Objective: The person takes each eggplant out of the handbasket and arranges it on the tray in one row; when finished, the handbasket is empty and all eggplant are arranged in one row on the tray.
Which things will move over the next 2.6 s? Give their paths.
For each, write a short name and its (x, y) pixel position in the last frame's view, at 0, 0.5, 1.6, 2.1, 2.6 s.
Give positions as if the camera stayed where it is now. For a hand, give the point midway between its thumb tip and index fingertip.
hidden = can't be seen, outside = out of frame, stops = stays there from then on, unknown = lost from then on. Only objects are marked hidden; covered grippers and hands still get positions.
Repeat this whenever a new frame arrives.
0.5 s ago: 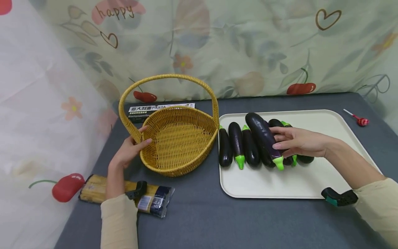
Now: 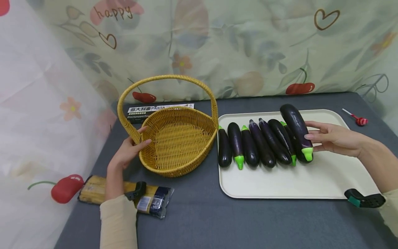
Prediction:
dark purple eggplant with green stem: (297, 130) hidden (307, 138) stops

